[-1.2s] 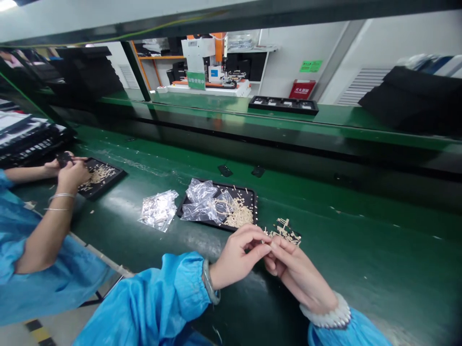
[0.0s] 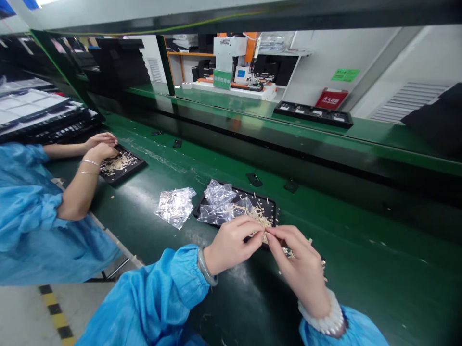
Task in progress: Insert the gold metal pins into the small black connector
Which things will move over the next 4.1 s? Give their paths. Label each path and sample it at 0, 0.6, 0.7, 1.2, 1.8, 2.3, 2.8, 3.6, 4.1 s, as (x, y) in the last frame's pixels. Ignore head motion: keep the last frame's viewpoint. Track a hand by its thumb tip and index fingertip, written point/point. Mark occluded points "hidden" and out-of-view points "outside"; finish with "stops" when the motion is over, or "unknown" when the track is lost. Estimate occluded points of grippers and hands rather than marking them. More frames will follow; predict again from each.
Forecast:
small black plastic connector plate: (254, 180) (254, 180) (254, 180) (254, 180) (254, 180) (254, 180) (278, 188) (273, 239) (269, 231)
small gold metal pin strip: (265, 231) (257, 221) (257, 220) (260, 223) (259, 230) (252, 217) (248, 210) (273, 246) (271, 242)
left hand: (262, 233)/(268, 235) (257, 221)/(256, 225) (256, 220)/(255, 224) (257, 224)/(261, 226) (257, 229)/(261, 231) (250, 217)/(252, 220) (247, 209)/(248, 212) (270, 243)/(271, 248) (269, 242)/(270, 246)
right hand: (272, 236)/(266, 233) (272, 221)/(272, 223) (273, 223)/(266, 219) (266, 228)/(261, 226) (264, 229)/(260, 230) (274, 219)/(270, 220) (280, 193)/(282, 191) (275, 238)/(274, 239) (274, 243)/(274, 251)

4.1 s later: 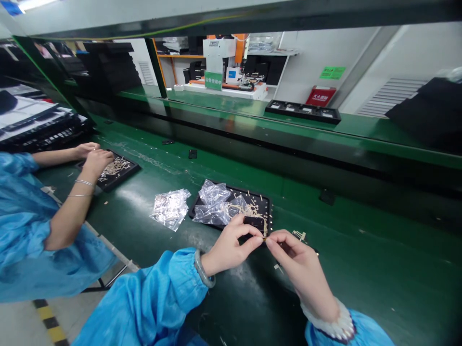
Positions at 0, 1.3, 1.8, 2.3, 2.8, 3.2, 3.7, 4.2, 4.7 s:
small black plastic connector plate: (254, 226) (238, 230) (239, 230) (239, 230) (243, 228) (245, 225) (247, 224) (248, 231) (252, 233)
small gold metal pin strip: (264, 238) (247, 247) (248, 247) (247, 247) (250, 246) (255, 242) (260, 241) (260, 242) (258, 245)
left hand: (262, 238)/(264, 242) (247, 231)/(242, 221) (247, 230)/(242, 221) (247, 229)/(243, 221) (248, 222)/(244, 220) (248, 218)/(246, 218) (246, 219)/(246, 217) (244, 227)/(244, 225) (256, 224)/(256, 226)
right hand: (267, 239)/(268, 246) (251, 245)/(252, 256) (252, 247)/(253, 258) (251, 248)/(252, 258) (253, 246)/(254, 255) (259, 244)/(259, 251) (268, 245)/(264, 249) (265, 251)/(261, 248) (273, 250)/(258, 244)

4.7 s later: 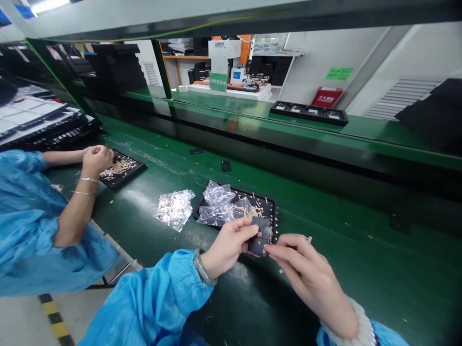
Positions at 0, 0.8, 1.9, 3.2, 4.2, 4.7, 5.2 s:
small black plastic connector plate: (259, 236) (268, 237) (268, 244) (386, 229) stops
left hand: (263, 227)/(262, 229) (265, 234)/(267, 236) (261, 241)/(266, 246) (267, 246)/(275, 242) (282, 275)/(277, 274) (278, 264)/(276, 265) (279, 263)/(278, 267)
right hand: (280, 254)/(265, 247) (276, 243)/(272, 242) (271, 247)/(274, 257) (321, 256)/(318, 255) (303, 278)/(295, 279) (289, 272)/(283, 268) (307, 266)/(299, 262)

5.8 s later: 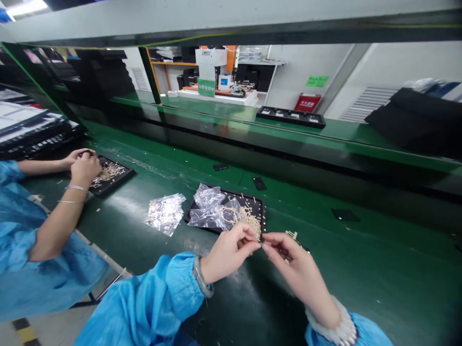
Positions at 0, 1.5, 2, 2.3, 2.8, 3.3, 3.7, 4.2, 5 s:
small black plastic connector plate: (220, 166) (220, 166) (220, 166) (220, 166) (220, 166) (220, 166) (235, 173) (197, 219) (219, 235)
small gold metal pin strip: (261, 240) (243, 219) (245, 220) (244, 222) (244, 222) (229, 209) (229, 208) (235, 217) (247, 235)
left hand: (257, 245)/(254, 239) (242, 217)/(239, 225) (245, 221)/(245, 225) (241, 223)/(246, 225) (242, 221)/(244, 227) (228, 207)/(229, 214) (226, 206)/(227, 212) (239, 228)/(246, 231) (242, 229)/(245, 232)
right hand: (266, 246)/(262, 239) (257, 220)/(251, 216) (250, 225)/(245, 224) (250, 226)/(245, 225) (255, 221)/(253, 225) (259, 191)/(256, 190) (249, 177)/(249, 176) (250, 225)/(246, 224) (251, 235)/(249, 236)

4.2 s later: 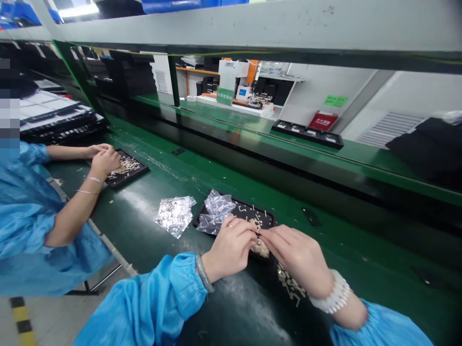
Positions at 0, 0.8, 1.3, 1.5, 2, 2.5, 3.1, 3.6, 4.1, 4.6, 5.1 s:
small black plastic connector plate: (258, 233) (276, 252) (280, 251) (272, 238) (252, 237) (251, 239) (250, 240) (251, 239) (256, 241) (265, 239) (269, 236)
small gold metal pin strip: (249, 229) (261, 249) (263, 251) (273, 252) (259, 260) (247, 254) (245, 255) (245, 256) (248, 257) (254, 253) (259, 249)
left hand: (251, 240)/(259, 245) (256, 242)/(258, 246) (255, 243)/(260, 244) (251, 229)/(247, 213) (247, 234)/(244, 234) (247, 241)/(241, 237) (248, 244)/(243, 239) (248, 241)/(244, 238) (251, 240)/(247, 238) (252, 229)/(250, 234) (252, 230)/(252, 230)
right hand: (265, 239)/(260, 237) (265, 250)/(262, 250) (268, 249)/(269, 260) (276, 251)/(276, 264) (262, 258)/(265, 273) (249, 256)/(251, 270) (249, 256)/(247, 263) (249, 256)/(248, 264) (252, 257)/(252, 266) (258, 254)/(256, 260) (263, 251)/(260, 258)

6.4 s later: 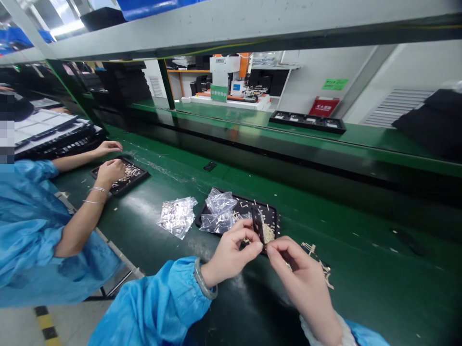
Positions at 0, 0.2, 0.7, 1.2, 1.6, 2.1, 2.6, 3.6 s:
small black plastic connector plate: (258, 227) (257, 226) (257, 228) (253, 228) (251, 230) (250, 230) (265, 234) (264, 249)
left hand: (263, 243)/(261, 250) (262, 241)/(261, 249) (260, 239)/(258, 240) (260, 241)/(252, 242) (256, 242)/(249, 245) (254, 240)/(250, 244) (262, 238)/(263, 237) (260, 243)/(263, 251)
right hand: (269, 248)/(267, 257) (267, 247)/(266, 255) (270, 246)/(268, 253) (271, 246)/(268, 253) (273, 248)/(269, 251) (265, 252)/(262, 247) (274, 251)/(261, 244) (267, 248)/(273, 259)

